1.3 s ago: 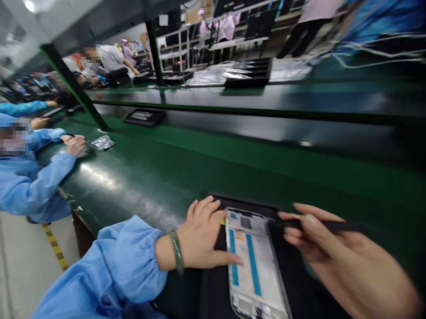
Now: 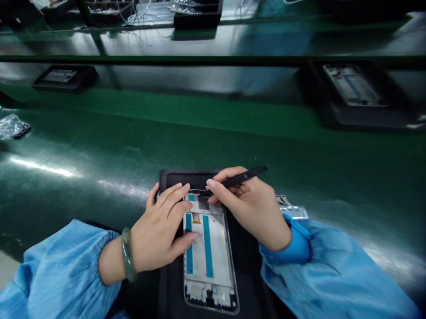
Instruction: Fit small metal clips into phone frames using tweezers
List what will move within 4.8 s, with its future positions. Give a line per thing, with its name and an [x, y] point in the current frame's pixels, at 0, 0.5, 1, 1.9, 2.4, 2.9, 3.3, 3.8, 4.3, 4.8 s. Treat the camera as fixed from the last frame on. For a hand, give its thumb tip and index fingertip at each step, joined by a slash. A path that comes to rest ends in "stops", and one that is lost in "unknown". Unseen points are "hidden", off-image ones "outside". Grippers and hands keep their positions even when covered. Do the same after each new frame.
black tweezers: [236, 179] [234, 181] [252, 180] [234, 188] [232, 187] [236, 190] [233, 192] [230, 192] [230, 190] [220, 199]
right hand: [207, 182]/[214, 182] [206, 183]/[211, 181] [215, 178]/[220, 178] [206, 186]/[207, 184] [205, 185]/[206, 183] [207, 187]/[208, 183] [207, 187]/[205, 185] [205, 186]/[202, 185] [204, 184]/[204, 183] [200, 186]/[197, 187]

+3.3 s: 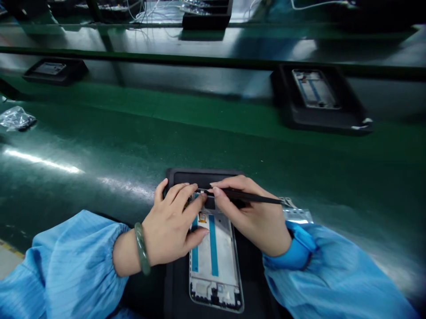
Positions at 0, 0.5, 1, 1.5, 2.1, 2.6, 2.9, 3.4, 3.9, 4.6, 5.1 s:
black tweezers: [243, 196] [241, 195] [240, 193] [230, 201] [242, 189] [241, 189] [237, 190] [237, 188] [240, 190] stops
left hand: [207, 229]/[207, 196] [207, 229]/[206, 196] [208, 229]/[207, 196] [209, 230]/[207, 194] [209, 232]/[207, 197] [209, 232]/[208, 197] [209, 232]/[208, 198] [208, 232]/[207, 198] [209, 231]/[207, 199] [210, 234]/[209, 199] [215, 236]/[211, 201]

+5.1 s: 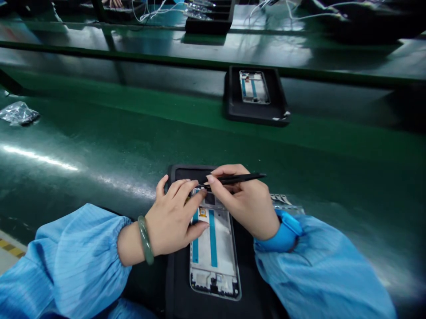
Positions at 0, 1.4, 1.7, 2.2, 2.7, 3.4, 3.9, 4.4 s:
black tweezers: [234, 180] [424, 198] [400, 209] [418, 223] [381, 214] [345, 207] [357, 209] [373, 204]
black tray with phone frame: [214, 240] [184, 242] [190, 234] [137, 93] [131, 75] stops
black tray with phone frame: [256, 93] [256, 93] [256, 93] [256, 93] [256, 93] [256, 93] [239, 82] [249, 95]
small metal clip: hidden hidden hidden hidden hidden [299, 210] [317, 203] [315, 194]
left hand: [209, 223]/[206, 192] [192, 213]/[199, 190] [241, 245]/[224, 228] [132, 105]/[134, 106] [228, 173]/[236, 153] [279, 239]/[287, 223] [219, 119]/[224, 106] [196, 132]/[200, 136]
right hand: [211, 178]/[213, 176] [336, 174]/[347, 175] [338, 188]/[344, 190] [362, 199]/[364, 202] [341, 196]/[344, 200] [325, 193]/[333, 194] [342, 195]/[354, 199] [355, 189]/[361, 195]

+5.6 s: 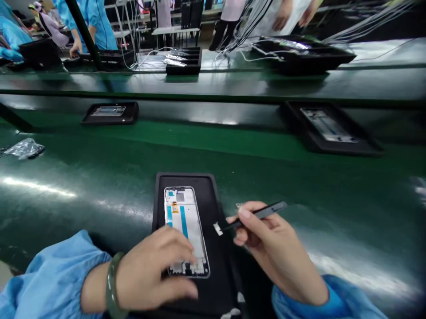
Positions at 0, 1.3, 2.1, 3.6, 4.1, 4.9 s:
black tweezers: [253, 217] [203, 184] [198, 184] [199, 184] [198, 189] [200, 184]
small metal clip: [218, 229] [163, 188] [174, 193] [165, 184] stops
left hand: [194, 294]/[196, 270] [167, 193]/[165, 193] [170, 204]/[172, 194] [169, 203]/[165, 181] stops
right hand: [238, 210]/[238, 213] [185, 186]/[189, 182] [182, 183]/[187, 186] [180, 184]/[183, 184] [180, 189]/[180, 188] [181, 186]/[182, 184]

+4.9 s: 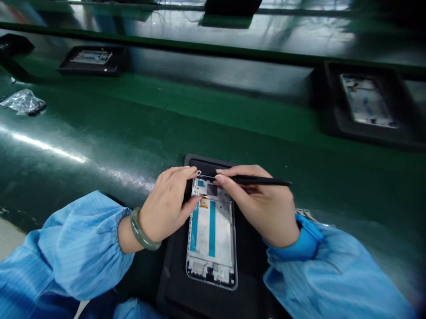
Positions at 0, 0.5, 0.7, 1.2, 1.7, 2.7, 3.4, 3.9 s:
black tweezers: [252, 180] [250, 181] [252, 180] [250, 186] [257, 188] [248, 215] [249, 187] [250, 182]
small metal clip: [199, 173] [199, 173] [199, 173] [198, 173] [204, 178] [209, 166] [200, 165] [201, 165]
left hand: [199, 195]/[201, 169] [198, 195]/[201, 170] [197, 195]/[200, 170] [197, 194]/[199, 168] [206, 195]/[205, 170] [199, 191]/[207, 158] [201, 193]/[202, 158] [202, 193]/[203, 159]
right hand: [220, 176]/[221, 175] [218, 176]/[220, 174] [220, 176]/[221, 174] [217, 180]/[220, 178] [222, 184]/[226, 184] [212, 202]/[212, 202] [218, 181]/[219, 180] [219, 178]/[222, 176]

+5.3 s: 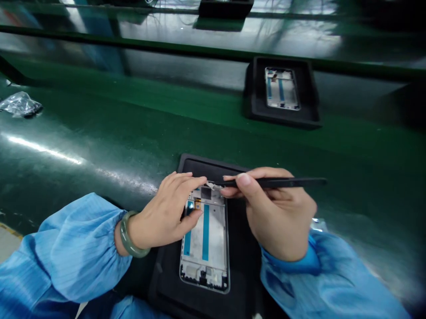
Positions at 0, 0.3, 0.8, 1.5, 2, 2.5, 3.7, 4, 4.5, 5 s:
black tweezers: [270, 183] [272, 176] [240, 169] [240, 170] [237, 172] [253, 171] [237, 181] [237, 178] [238, 182] [241, 175]
small metal clip: [212, 185] [210, 180] [202, 185] stops
left hand: [199, 211]/[207, 181] [195, 205]/[197, 175] [193, 209]/[197, 195] [194, 208]/[198, 196] [195, 207]/[203, 191] stops
right hand: [237, 175]/[242, 176] [238, 167]/[244, 169] [214, 168]/[222, 170] [213, 168]/[220, 171] [212, 169]/[218, 173] [221, 168]/[227, 166] [209, 177]/[212, 176] [210, 176]/[213, 174] [214, 177]/[215, 176] [215, 172]/[217, 172]

